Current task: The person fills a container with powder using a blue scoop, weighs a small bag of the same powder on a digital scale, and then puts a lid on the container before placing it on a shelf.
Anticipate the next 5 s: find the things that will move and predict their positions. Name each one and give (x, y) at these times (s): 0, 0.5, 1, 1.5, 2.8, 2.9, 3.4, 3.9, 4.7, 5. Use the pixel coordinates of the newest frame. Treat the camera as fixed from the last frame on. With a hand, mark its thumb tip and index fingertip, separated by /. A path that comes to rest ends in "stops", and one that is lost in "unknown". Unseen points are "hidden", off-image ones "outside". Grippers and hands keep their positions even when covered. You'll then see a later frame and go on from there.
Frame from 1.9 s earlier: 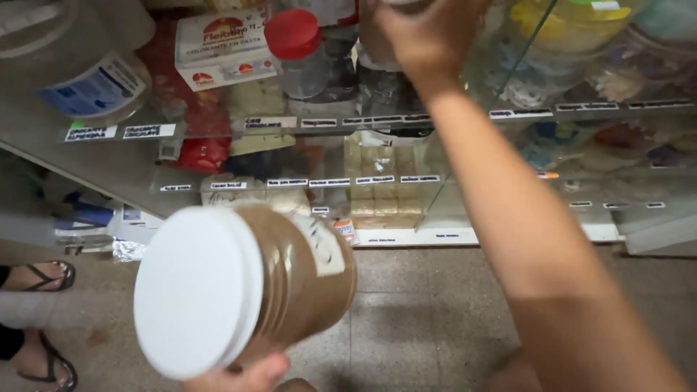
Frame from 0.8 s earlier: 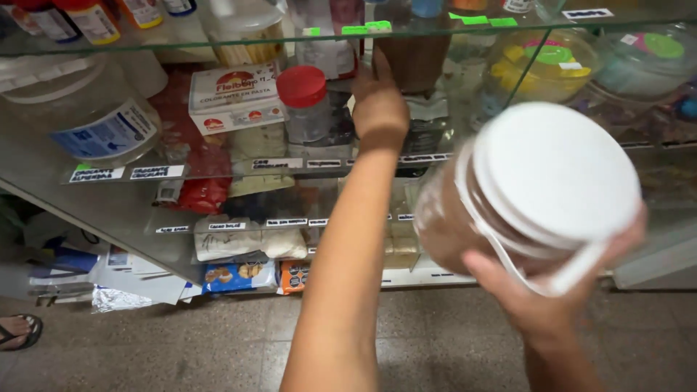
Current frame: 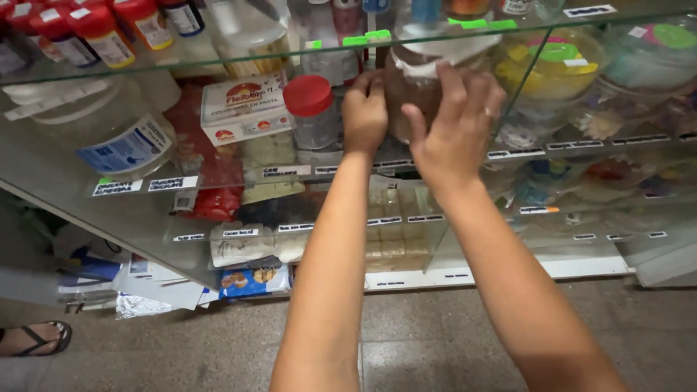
left hand: (377, 77)/(386, 68) (410, 164)/(404, 147) unknown
right hand: (407, 103)/(445, 66) (534, 329)/(572, 233) unknown

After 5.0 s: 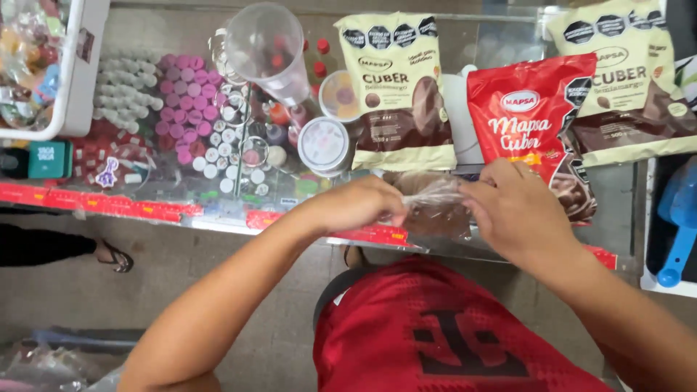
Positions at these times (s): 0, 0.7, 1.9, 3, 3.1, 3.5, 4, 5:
small clear bag of brown powder: (438, 212) (458, 209) (437, 205) (428, 193) (427, 192) (431, 187) outside outside
left hand: (397, 211)/(393, 228) (467, 224)/(454, 219) (435, 205)/(441, 196) (400, 201)/(405, 191) (397, 204)/(390, 203) (439, 214)/(446, 224) outside outside
right hand: (469, 201)/(465, 188) (457, 186)/(454, 174) (444, 211)/(464, 161) (476, 183)/(483, 189) (464, 185)/(473, 191) (432, 226)/(436, 225) outside outside

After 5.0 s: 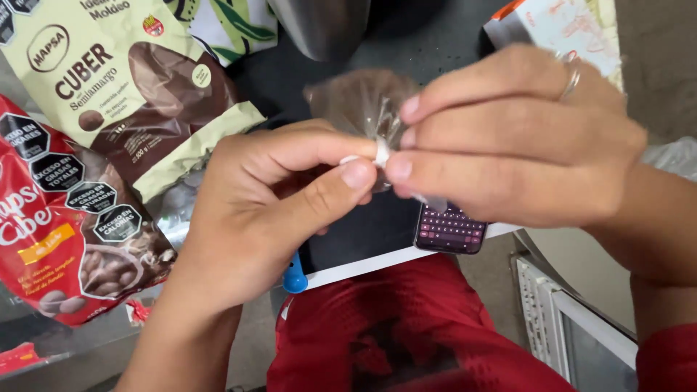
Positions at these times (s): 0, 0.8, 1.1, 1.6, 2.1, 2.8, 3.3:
small clear bag of brown powder: (362, 118) (348, 145) (344, 133) (361, 123) (339, 134) (326, 138) (293, 152)
white and orange Rinqu packs: (550, 27) (550, 27) (550, 27) (547, 34) (414, 157) (394, 124) (352, 119)
left hand: (366, 172)/(383, 158) (284, 163)/(308, 148) (328, 170)/(332, 155) (364, 161)/(351, 91) (322, 165)/(333, 137) (319, 164)/(314, 138) (303, 171)/(309, 141)
right hand: (389, 155)/(393, 161) (481, 112)/(494, 93) (378, 184)/(392, 138) (535, 70)/outside (465, 135)/(417, 147) (457, 118)/(450, 111) (442, 98)/(447, 108)

